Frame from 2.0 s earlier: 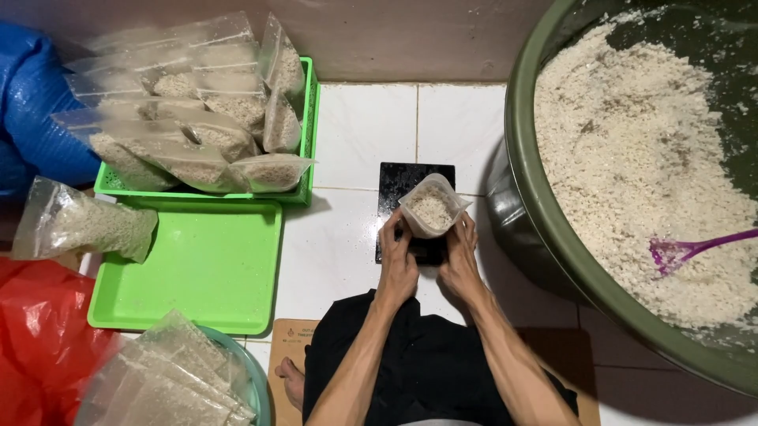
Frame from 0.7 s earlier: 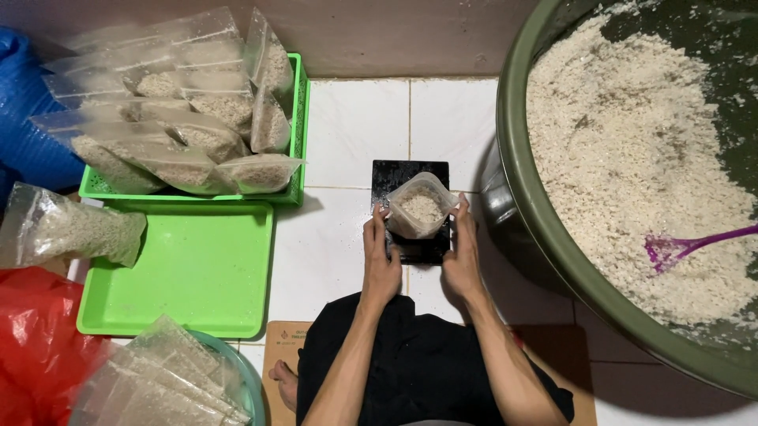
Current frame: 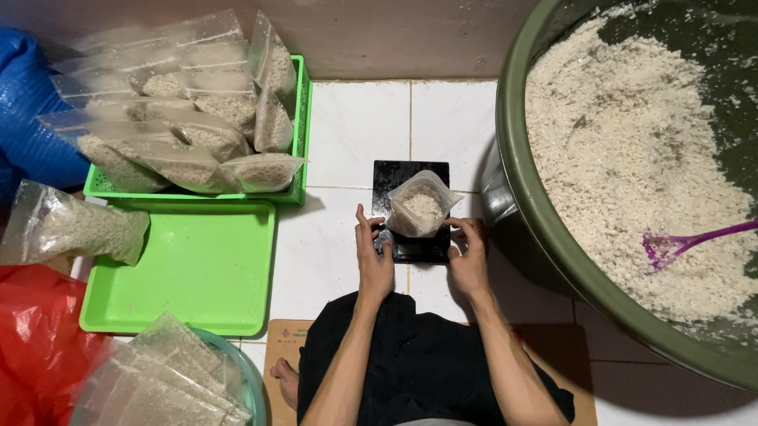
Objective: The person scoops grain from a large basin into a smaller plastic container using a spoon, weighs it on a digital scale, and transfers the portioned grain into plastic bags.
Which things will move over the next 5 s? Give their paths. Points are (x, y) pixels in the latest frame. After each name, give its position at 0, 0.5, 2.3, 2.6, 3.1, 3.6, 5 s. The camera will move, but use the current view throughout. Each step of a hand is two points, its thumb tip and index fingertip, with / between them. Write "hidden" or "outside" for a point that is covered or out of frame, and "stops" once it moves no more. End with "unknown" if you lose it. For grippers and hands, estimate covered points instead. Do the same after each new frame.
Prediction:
left hand: (386, 244)/(357, 205) (378, 240)/(340, 209) (390, 239)/(372, 211) (399, 247)/(387, 204) (385, 235)/(366, 204) (383, 243)/(363, 209) (406, 244)/(384, 197)
right hand: (452, 252)/(444, 220) (397, 243)/(417, 199) (399, 226)/(426, 205) (392, 229)/(414, 213) (443, 246)/(455, 202) (456, 243)/(455, 217) (426, 255)/(450, 196)

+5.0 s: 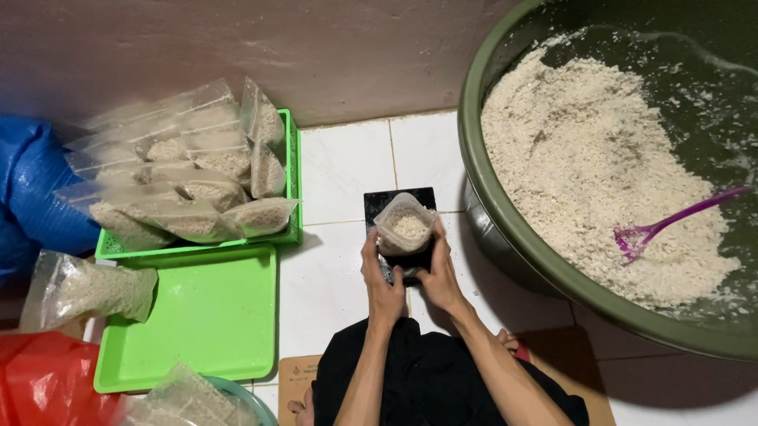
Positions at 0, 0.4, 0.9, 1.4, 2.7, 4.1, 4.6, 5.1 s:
purple plastic spoon: (653, 230) (653, 230) (653, 230) (653, 230) (689, 211) (437, 200) stops
left hand: (398, 267)/(372, 225) (398, 267)/(366, 226) (404, 266)/(376, 226) (397, 262)/(371, 233) (392, 262)/(368, 230) (388, 262)/(374, 236) (377, 262)/(370, 236) (379, 261)/(371, 237)
right hand: (418, 275)/(432, 217) (429, 274)/(454, 210) (418, 285)/(445, 205) (525, 285)/(510, 247) outside/(753, 211) (467, 189)/(462, 184) (490, 188)/(471, 181) (486, 187)/(466, 174)

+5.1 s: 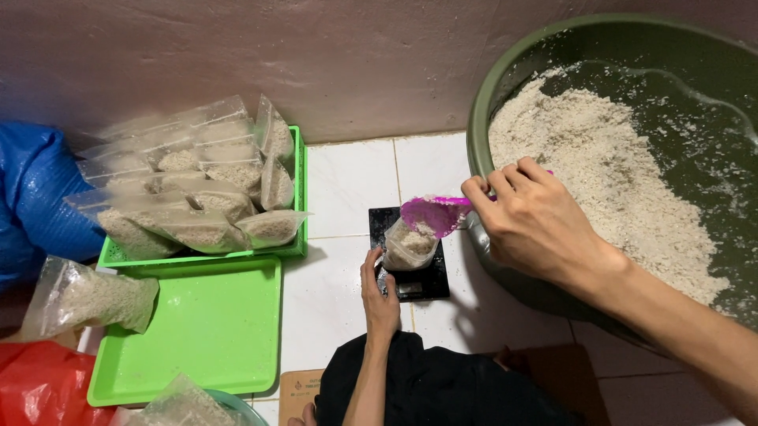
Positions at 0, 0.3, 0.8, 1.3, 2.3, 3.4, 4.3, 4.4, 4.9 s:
purple plastic spoon: (451, 211) (452, 212) (454, 211) (623, 149) (616, 233) stops
left hand: (386, 272)/(378, 249) (387, 272)/(379, 249) (386, 271)/(378, 249) (387, 272)/(380, 249) (381, 266)/(378, 255) (392, 249)/(394, 244) (390, 255)/(400, 233) (391, 256)/(403, 232) (401, 255)/(406, 231)
right hand: (496, 200)/(477, 187) (489, 203)/(472, 183) (499, 200)/(485, 186) (695, 150)/(718, 148) (490, 275)/(481, 249) (435, 237)/(433, 239) (424, 242)/(427, 244) (423, 243)/(427, 245) (435, 241)/(432, 241)

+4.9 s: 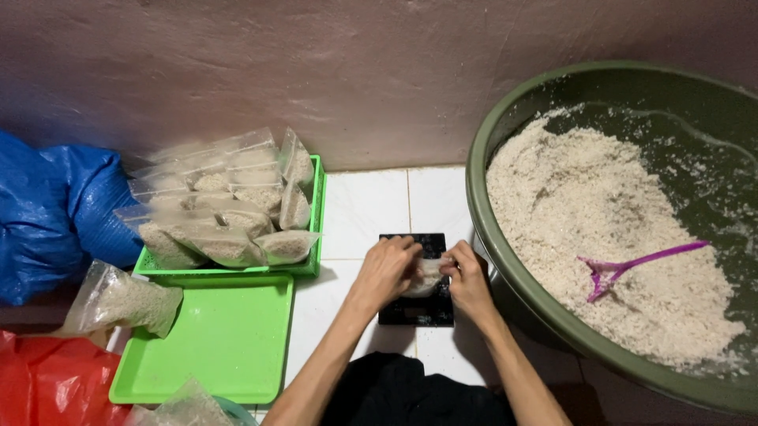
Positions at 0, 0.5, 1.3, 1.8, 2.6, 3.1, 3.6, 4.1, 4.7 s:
clear zip bag of grain: (425, 276) (414, 274) (414, 275) (418, 275) (417, 270) (414, 271) (401, 273) (222, 307) (167, 297)
left hand: (411, 278)/(416, 254) (376, 273)/(399, 256) (399, 273)/(414, 243) (393, 272)/(400, 234) (412, 298)/(392, 247) (410, 309)/(396, 262) (400, 295)/(397, 270) (256, 313)/(229, 318) (199, 302)/(144, 325)
right hand: (444, 266)/(441, 265) (437, 271)/(440, 268) (429, 268)/(440, 271) (453, 282)/(456, 276) (456, 294)/(455, 283) (452, 296)/(451, 284) (450, 294)/(452, 282) (445, 294)/(444, 283) (441, 298)/(440, 289)

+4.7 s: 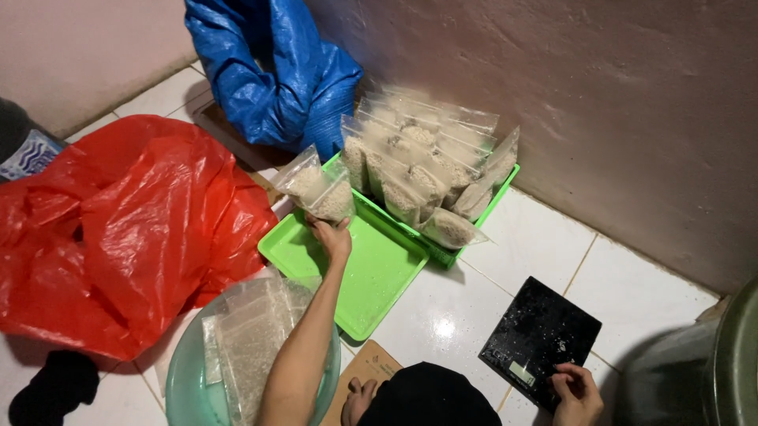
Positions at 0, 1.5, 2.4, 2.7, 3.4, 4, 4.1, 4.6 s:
left hand: (347, 220)/(305, 210) (555, 329)/(548, 346) outside outside outside outside outside outside
right hand: (553, 375)/(560, 367) (587, 405)/(581, 398) outside outside outside outside outside outside

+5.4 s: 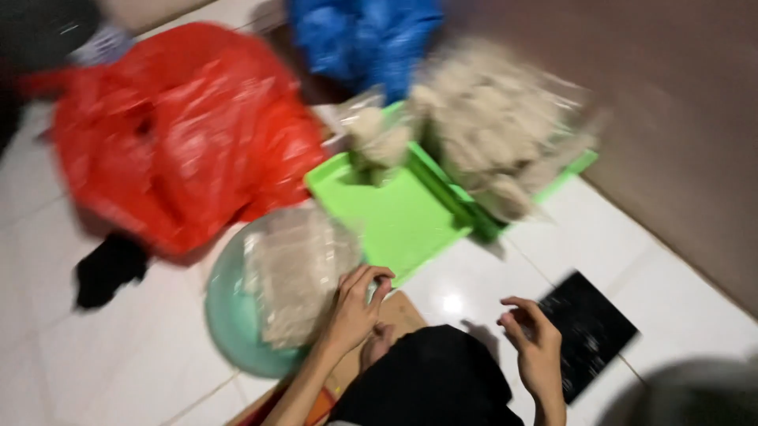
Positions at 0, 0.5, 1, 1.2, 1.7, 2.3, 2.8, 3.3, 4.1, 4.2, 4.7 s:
empty clear zip bag: hidden (326, 256) (325, 252) (325, 253) (324, 254) (323, 249) (388, 251) (434, 282) (566, 313) (578, 323) (644, 373)
left hand: (388, 282)/(392, 277) (335, 243)/(282, 226) (345, 227)/(290, 208) (343, 230)/(293, 204) (348, 233)/(312, 200) (334, 233)/(314, 198) (380, 232)/(367, 196) (436, 316)/(454, 252) (570, 347)/(572, 277) (582, 358)/(587, 287) (653, 416)/(666, 339)
right hand: (504, 316)/(503, 305) (533, 332)/(535, 324) (535, 336)/(537, 326) (544, 335)/(546, 326) (555, 338)/(557, 332) (559, 338)/(560, 331) (552, 337)/(553, 329) (547, 339)/(545, 332) (590, 344)/(590, 344) (602, 352)/(602, 361) (664, 414)/(661, 420)

